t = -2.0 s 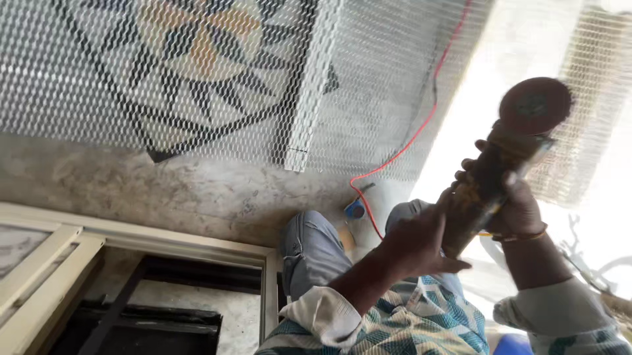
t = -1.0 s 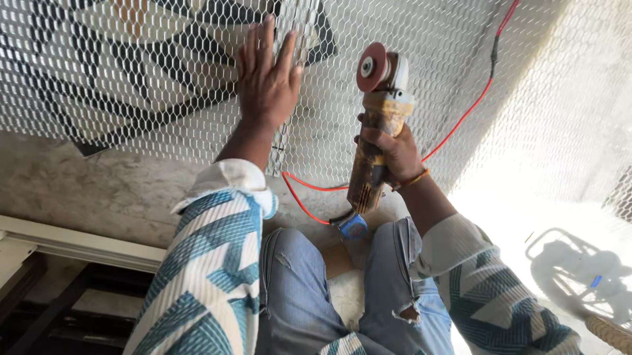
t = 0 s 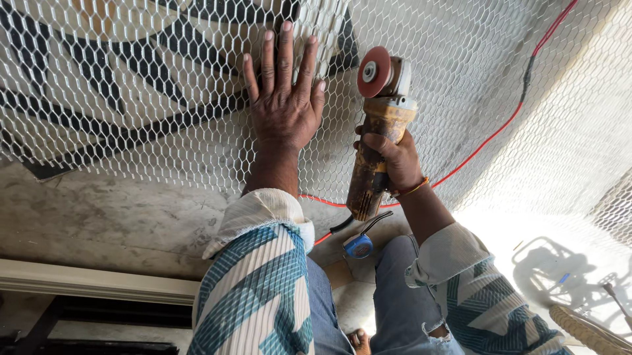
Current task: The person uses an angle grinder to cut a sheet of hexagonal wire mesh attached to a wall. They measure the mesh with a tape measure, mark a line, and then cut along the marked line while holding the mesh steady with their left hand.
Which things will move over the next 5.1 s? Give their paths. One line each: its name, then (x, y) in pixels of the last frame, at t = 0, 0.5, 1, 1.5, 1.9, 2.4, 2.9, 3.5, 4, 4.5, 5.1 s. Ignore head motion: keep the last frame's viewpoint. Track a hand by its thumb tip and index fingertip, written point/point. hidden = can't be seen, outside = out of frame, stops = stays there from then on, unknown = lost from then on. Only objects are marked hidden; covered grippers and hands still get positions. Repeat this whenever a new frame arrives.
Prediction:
yellow angle grinder with red disc: (380, 136) (385, 134) (385, 134) (388, 133) (389, 130) (387, 132) (387, 135) (401, 109) (401, 106) (399, 108) (400, 111)
left hand: (326, 75)/(314, 27) (330, 74)/(320, 29) (329, 78)/(318, 33) (330, 80)/(318, 40) (334, 78)/(323, 30) (334, 78)/(325, 32) (335, 78)/(326, 33) (335, 82)/(326, 38) stops
right hand: (370, 137)/(368, 120) (374, 138)/(373, 118) (374, 138)/(372, 118) (375, 137)/(374, 119) (378, 135)/(376, 114) (377, 134)/(375, 118) (377, 137)/(376, 122) (391, 112)/(390, 94) (391, 109)/(388, 93) (390, 110)/(386, 95) (389, 113)/(387, 99)

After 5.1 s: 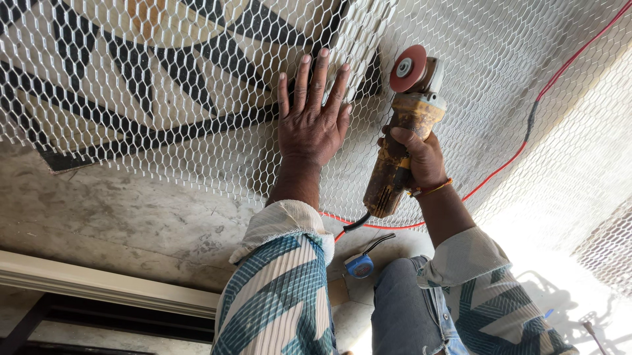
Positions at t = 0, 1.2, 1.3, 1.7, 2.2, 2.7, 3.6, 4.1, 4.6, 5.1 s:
yellow angle grinder with red disc: (407, 132) (418, 115) (419, 114) (422, 107) (428, 97) (433, 90) (443, 74) (446, 72) (449, 65) (458, 50)
right hand: (397, 133)/(395, 120) (410, 113)/(406, 100) (410, 111)/(406, 100) (414, 105)/(410, 97) (422, 93)/(416, 83) (427, 86)/(420, 79) (439, 69)/(429, 66) (441, 67)/(432, 63) (443, 60)/(436, 54) (455, 43)/(443, 43)

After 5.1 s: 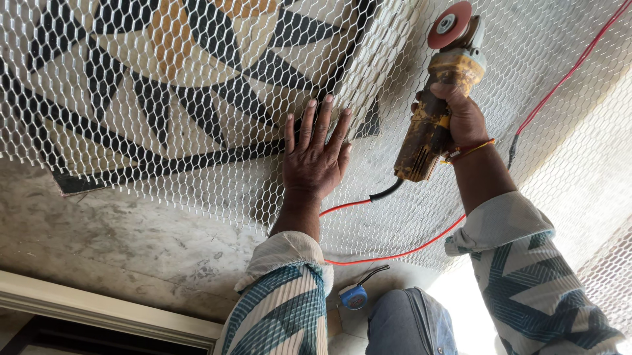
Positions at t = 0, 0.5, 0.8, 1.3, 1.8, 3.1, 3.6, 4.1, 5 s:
yellow angle grinder with red disc: (441, 94) (445, 87) (446, 81) (460, 65) (461, 63) (475, 44) (482, 31) (496, 11) outside
left hand: (351, 142)/(350, 105) (350, 144)/(350, 108) (351, 145)/(350, 109) (351, 145)/(350, 109) (350, 147)/(348, 110) (351, 147)/(349, 111) (349, 150)/(349, 115) stops
right hand: (438, 88)/(428, 86) (443, 81)/(432, 80) (442, 76)/(433, 76) (456, 58)/(447, 58) (457, 57)/(446, 57) (468, 35)/(458, 35) (468, 11)/(458, 13) outside outside

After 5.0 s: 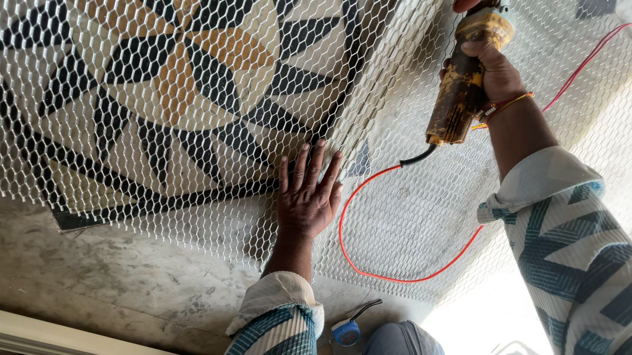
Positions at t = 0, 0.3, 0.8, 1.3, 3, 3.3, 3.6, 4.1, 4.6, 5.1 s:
yellow angle grinder with red disc: (472, 53) (478, 43) (480, 38) (487, 27) outside (537, 66) (558, 124) (509, 339) outside outside
left hand: (340, 183)/(338, 151) (340, 184)/(339, 152) (340, 184)/(339, 153) (341, 187)/(338, 156) (340, 190)/(337, 158) (336, 189)/(334, 157) (332, 182)/(330, 148) (340, 162)/(340, 119) outside outside/(428, 345)
right hand: (454, 29)/(444, 28) (461, 18)/(451, 13) (463, 15)/(450, 7) (463, 2)/outside outside unknown

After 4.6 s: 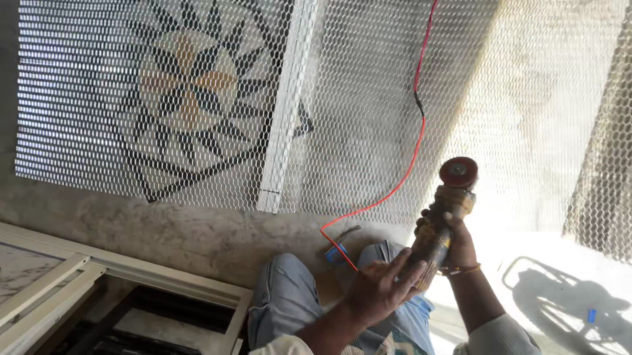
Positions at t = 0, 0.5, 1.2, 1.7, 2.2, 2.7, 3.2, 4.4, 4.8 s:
yellow angle grinder with red disc: (443, 223) (460, 249) (464, 222) (483, 256) (467, 285) (515, 295) (503, 298) (515, 295) (515, 295)
blue tape measure: (335, 254) (335, 254) (335, 254) (335, 254) (335, 254) (335, 254) (335, 254) (315, 269) (322, 262)
left hand: (416, 293)/(422, 262) (436, 315)/(420, 270) (466, 290)/(450, 251) (400, 325)/(401, 304) (331, 291)/(323, 278) (323, 287)/(313, 277) (332, 285)/(323, 271) (332, 271)/(322, 255) (329, 274)/(326, 245)
right hand: (447, 213)/(428, 206) (464, 245)/(439, 222) (442, 250)/(458, 220) (464, 268)/(493, 245) (446, 281)/(462, 277) (496, 279)/(505, 293) (480, 281)/(484, 302) (321, 257)/(324, 244) (323, 255)/(316, 250)

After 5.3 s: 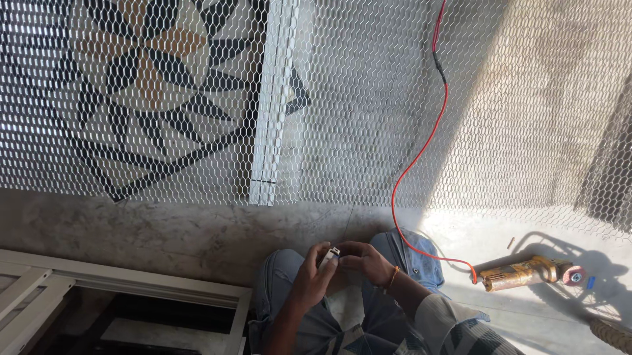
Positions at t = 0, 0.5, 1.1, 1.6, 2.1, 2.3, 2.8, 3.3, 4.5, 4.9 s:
blue tape measure: (330, 256) (293, 262) (282, 205) (281, 181) (286, 183) (287, 184) (287, 184) (282, 185) (288, 176) (289, 176)
left hand: (332, 256)/(331, 242) (307, 258)/(303, 252) (290, 179)/(290, 186) (289, 151)/(288, 163) (293, 156)/(295, 167) (292, 157)/(296, 168) (292, 158)/(296, 169) (285, 158)/(284, 166) (281, 158)/(273, 161) (283, 158)/(276, 162)
right hand: (334, 259)/(326, 246) (550, 85)/(539, 87) (368, 101)/(407, 63) (365, 105)/(406, 68) (366, 108)/(405, 73) (365, 109)/(404, 74) (366, 111)/(404, 76) (366, 112)/(403, 79) (361, 116)/(392, 88) (362, 111)/(395, 83)

